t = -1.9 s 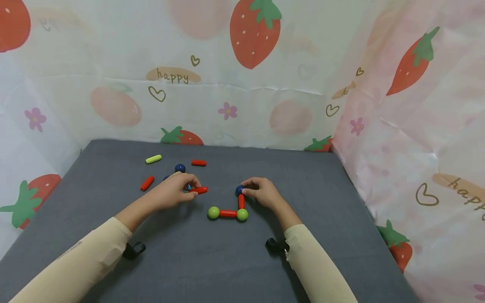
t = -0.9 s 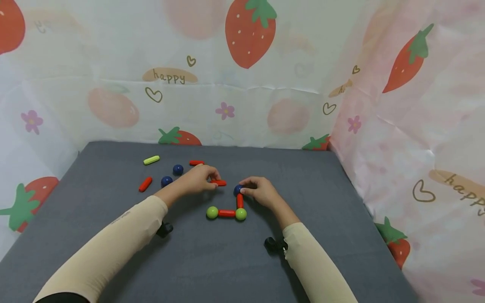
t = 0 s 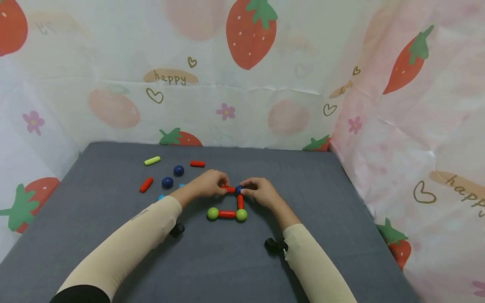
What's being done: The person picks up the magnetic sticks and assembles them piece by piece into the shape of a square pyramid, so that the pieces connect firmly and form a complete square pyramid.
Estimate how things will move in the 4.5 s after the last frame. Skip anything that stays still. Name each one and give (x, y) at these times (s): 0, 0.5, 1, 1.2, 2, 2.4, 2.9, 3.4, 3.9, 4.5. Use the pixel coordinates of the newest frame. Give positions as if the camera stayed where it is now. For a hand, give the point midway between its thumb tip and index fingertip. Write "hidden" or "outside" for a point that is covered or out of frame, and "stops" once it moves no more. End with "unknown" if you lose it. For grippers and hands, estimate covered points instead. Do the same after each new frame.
left hand: (226, 188) (225, 188) (224, 186) (220, 182) (198, 177) (181, 175) (170, 175) (170, 178) (172, 178) (179, 175)

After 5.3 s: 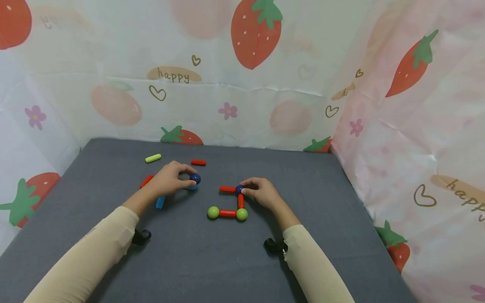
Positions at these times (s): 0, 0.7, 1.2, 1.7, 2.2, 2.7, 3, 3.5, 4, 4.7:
dark blue magnetic ball: (195, 178) (208, 185) (214, 190) stops
left hand: (197, 177) (209, 182) (215, 187) (215, 187) (213, 184) (197, 179) (186, 178) (176, 181) (170, 186) (168, 194)

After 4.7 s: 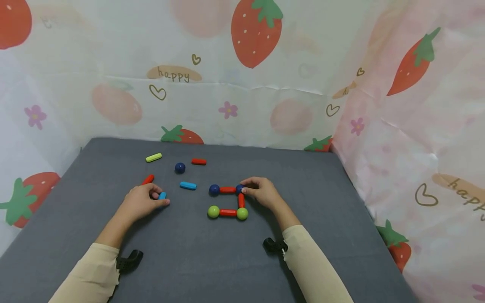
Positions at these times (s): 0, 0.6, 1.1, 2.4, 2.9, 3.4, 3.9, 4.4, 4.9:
light blue magnetic stick: (161, 198) (162, 196) (166, 192) (198, 187) (209, 192) (214, 198) stops
left hand: (169, 193) (168, 193) (171, 189) (200, 183) (208, 187) (214, 194) stops

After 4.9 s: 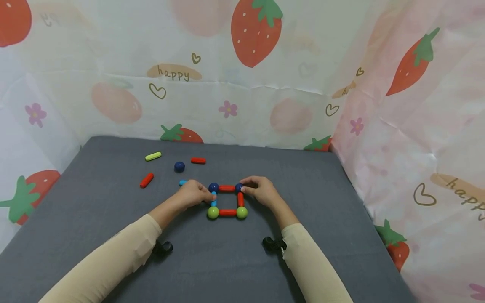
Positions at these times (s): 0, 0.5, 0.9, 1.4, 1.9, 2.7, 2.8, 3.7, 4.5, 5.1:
light blue magnetic stick: (183, 183) (183, 183) (183, 183) (183, 183) (183, 183) (188, 185) (188, 184) (193, 179) (206, 186) (213, 199)
left hand: (212, 197) (209, 193) (206, 191) (198, 185) (192, 180) (191, 182) (191, 182) (196, 179) (206, 187) (213, 199)

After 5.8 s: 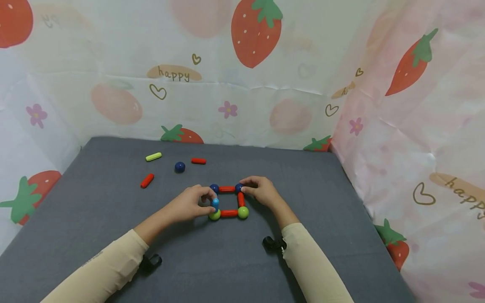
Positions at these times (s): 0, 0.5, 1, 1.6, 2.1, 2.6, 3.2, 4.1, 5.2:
magnetic stick-and-ball frame: (236, 207) (236, 207) (236, 207) (235, 207) (234, 205) (232, 201) (232, 198) (230, 194) (231, 194)
red magnetic stick: (227, 189) (227, 189) (227, 189) (226, 189) (223, 189) (218, 188) (215, 189) (211, 195) (211, 196)
dark blue magnetic ball: (214, 189) (214, 189) (214, 189) (213, 189) (210, 190) (206, 192) (205, 196) (207, 207) (206, 208)
light blue magnetic stick: (214, 199) (214, 199) (214, 199) (213, 198) (212, 200) (210, 203) (213, 206) (220, 211) (220, 211)
light blue magnetic stick: (215, 205) (215, 205) (215, 205) (215, 206) (216, 206) (218, 206) (223, 207) (235, 206) (235, 206)
left hand: (215, 203) (213, 200) (212, 183) (215, 186) (212, 187) (208, 188) (206, 192) (206, 203) (186, 189)

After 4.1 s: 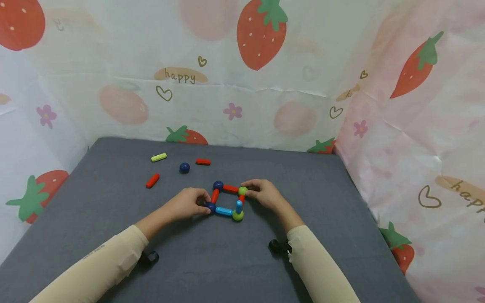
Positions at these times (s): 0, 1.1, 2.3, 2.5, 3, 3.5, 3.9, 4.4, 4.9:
red magnetic stick: (152, 181) (152, 181) (152, 181) (154, 178) (155, 178) (159, 177) (168, 175) (180, 178) (191, 186)
left hand: (210, 204) (191, 189) (162, 172) (161, 174) (161, 178) (164, 177) (173, 175) (183, 178) (193, 184)

